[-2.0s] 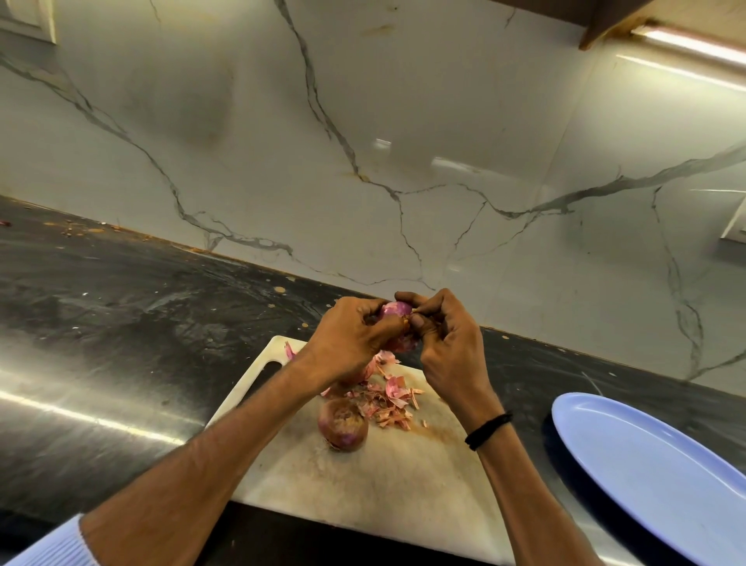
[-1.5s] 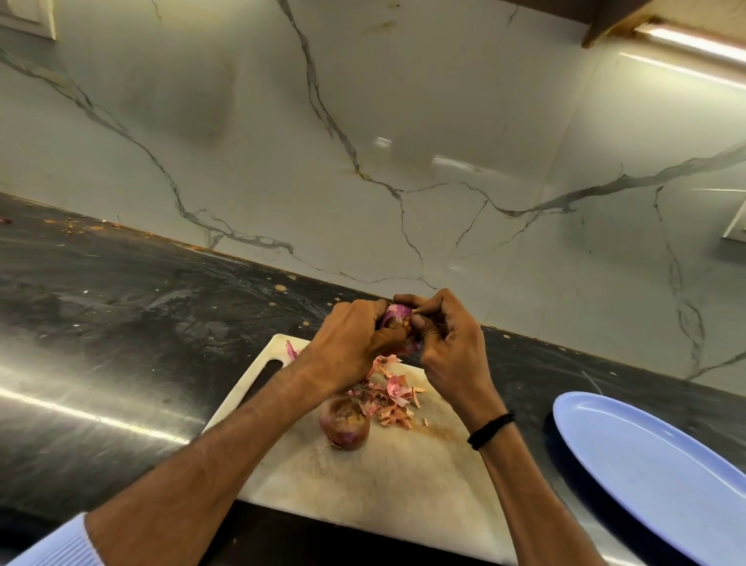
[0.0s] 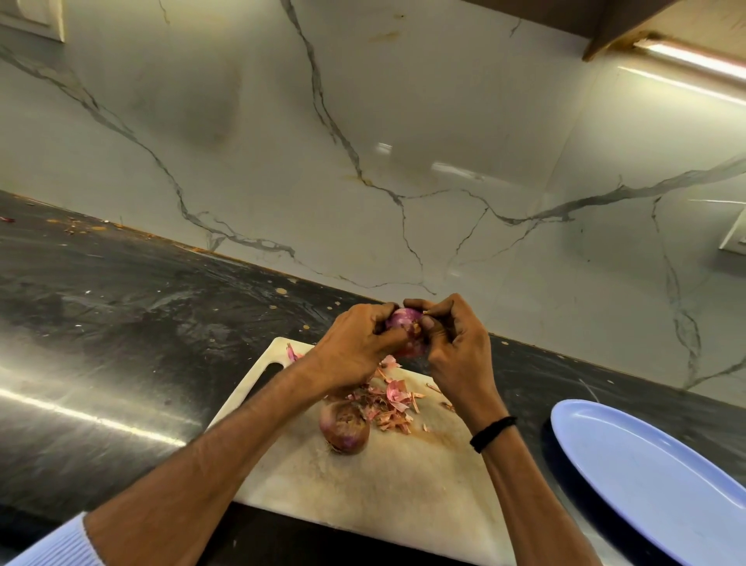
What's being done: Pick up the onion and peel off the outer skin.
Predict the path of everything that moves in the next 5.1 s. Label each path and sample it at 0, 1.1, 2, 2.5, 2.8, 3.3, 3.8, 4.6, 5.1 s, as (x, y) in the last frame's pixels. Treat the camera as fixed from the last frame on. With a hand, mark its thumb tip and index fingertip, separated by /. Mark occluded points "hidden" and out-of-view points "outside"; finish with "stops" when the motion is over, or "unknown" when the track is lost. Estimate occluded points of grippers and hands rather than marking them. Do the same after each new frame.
small purple-red onion: (407, 329) (421, 331) (413, 334) (430, 317) (426, 317) (428, 315) (424, 312) (423, 311) (419, 315)
left hand: (407, 330)/(412, 324) (411, 318)/(427, 301) (391, 308)/(402, 309) (373, 305)/(385, 296) (421, 328)/(405, 301) (432, 335)/(416, 307) (411, 318)/(409, 304) (388, 299)/(385, 291) (419, 314)/(412, 298)
right hand: (429, 323)/(425, 320) (438, 304)/(427, 302) (431, 310)/(417, 313) (454, 303)/(443, 301) (449, 305)/(437, 301) (453, 304)/(443, 300) (446, 301)/(436, 297) (449, 302)/(441, 298) (438, 306)/(427, 300)

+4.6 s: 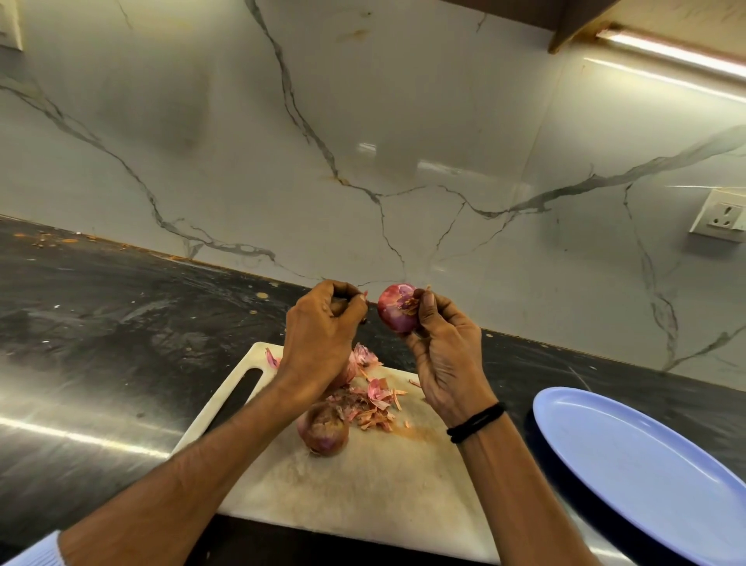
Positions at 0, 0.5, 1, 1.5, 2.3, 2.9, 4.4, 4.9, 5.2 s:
left hand: (362, 298)/(359, 289) (392, 311)/(387, 296) (378, 315)/(375, 305) (392, 330)/(379, 308) (388, 317)/(377, 310) (384, 310)/(379, 308) (358, 319)/(354, 301) (385, 304)/(378, 282) (387, 309)/(385, 290)
right hand: (423, 298)/(415, 293) (412, 302)/(402, 297) (413, 302)/(402, 297) (405, 306)/(396, 301) (403, 304)/(394, 300) (409, 299)/(400, 295) (423, 298)/(428, 285) (406, 300)/(402, 283) (407, 299)/(405, 280)

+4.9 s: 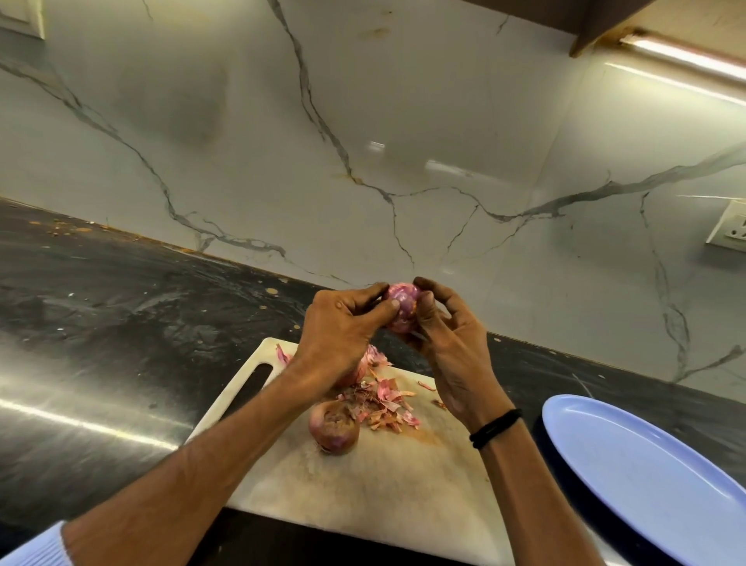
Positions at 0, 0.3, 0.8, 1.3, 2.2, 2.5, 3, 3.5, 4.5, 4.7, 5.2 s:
left hand: (400, 305)/(393, 283) (403, 310)/(399, 290) (400, 314)/(398, 305) (397, 307)/(396, 298) (400, 309)/(398, 290) (400, 309)/(397, 291) (391, 311)/(394, 292) (404, 315)/(398, 300) (394, 311)/(400, 291) stops

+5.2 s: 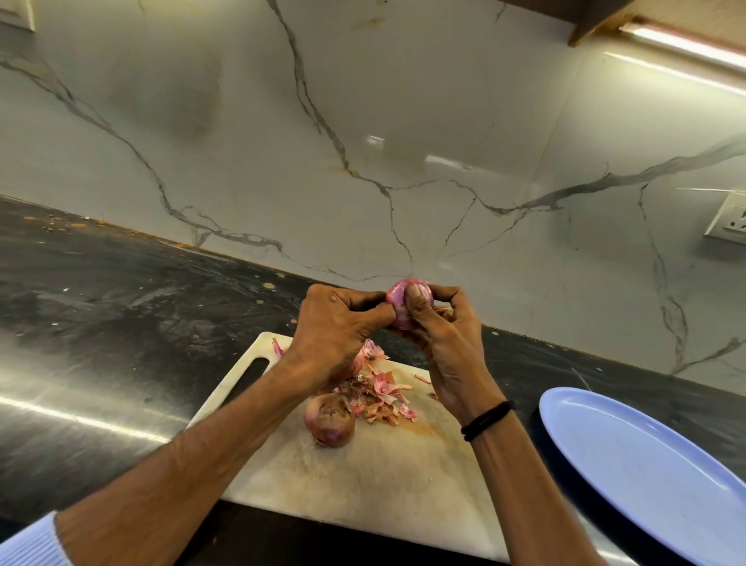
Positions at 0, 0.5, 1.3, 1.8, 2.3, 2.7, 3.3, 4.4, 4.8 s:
right hand: (411, 296)/(416, 290) (414, 291)/(418, 290) (417, 291)/(417, 291) (423, 286)/(421, 288) (429, 284)/(422, 293) (423, 287)/(419, 289) (425, 284)/(417, 289) (427, 291)/(411, 289) (424, 295)/(410, 287)

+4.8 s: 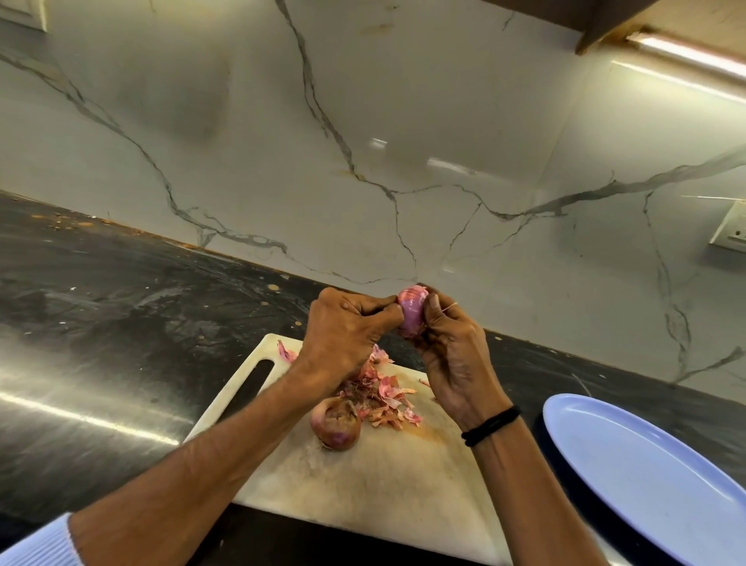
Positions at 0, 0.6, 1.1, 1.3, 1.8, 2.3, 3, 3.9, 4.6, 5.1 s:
left hand: (410, 305)/(407, 298) (398, 299)/(394, 280) (394, 302)/(401, 291) (376, 291)/(382, 287) (414, 313)/(405, 297) (408, 318)/(401, 300) (405, 311)/(402, 292) (400, 294)/(402, 276) (404, 294)/(402, 288) (405, 293)/(405, 290)
right hand: (431, 300)/(416, 292) (435, 294)/(414, 288) (435, 295)/(410, 289) (445, 292)/(420, 291) (433, 296)/(418, 290) (428, 300)/(417, 292) (434, 301)/(422, 288) (426, 302)/(422, 288) stops

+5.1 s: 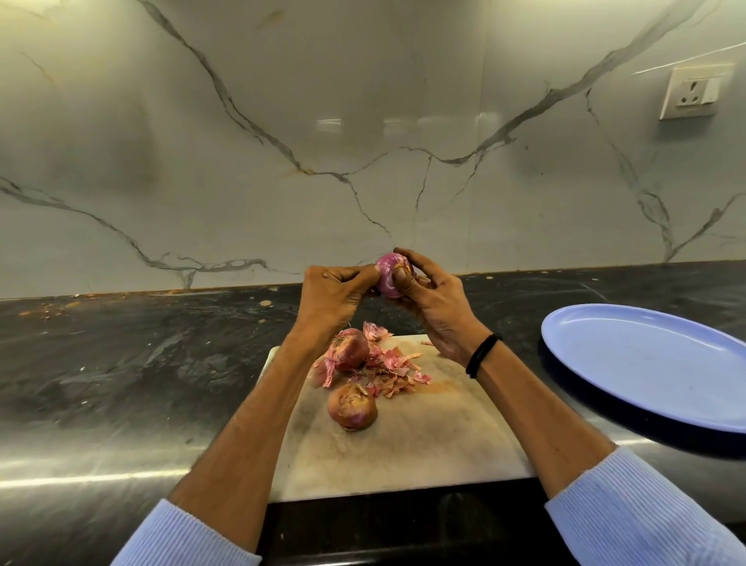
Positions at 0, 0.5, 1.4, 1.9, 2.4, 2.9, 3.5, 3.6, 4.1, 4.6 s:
left hand: (377, 271)/(377, 268) (371, 270)/(371, 269) (376, 273)/(378, 267) (376, 275)/(372, 267) (380, 274)/(377, 263) (375, 273)/(372, 264) (385, 271)/(378, 257) (385, 272)/(375, 259) (367, 271)/(366, 266) (358, 273)/(352, 259)
right hand: (397, 276)/(395, 255) (396, 277)/(395, 251) (399, 274)/(396, 253) (399, 274)/(394, 256) (407, 269)/(397, 255) (406, 268)/(394, 258) (415, 261)/(402, 253) (412, 263)/(399, 254) (402, 268)/(388, 257) (403, 269)/(396, 256)

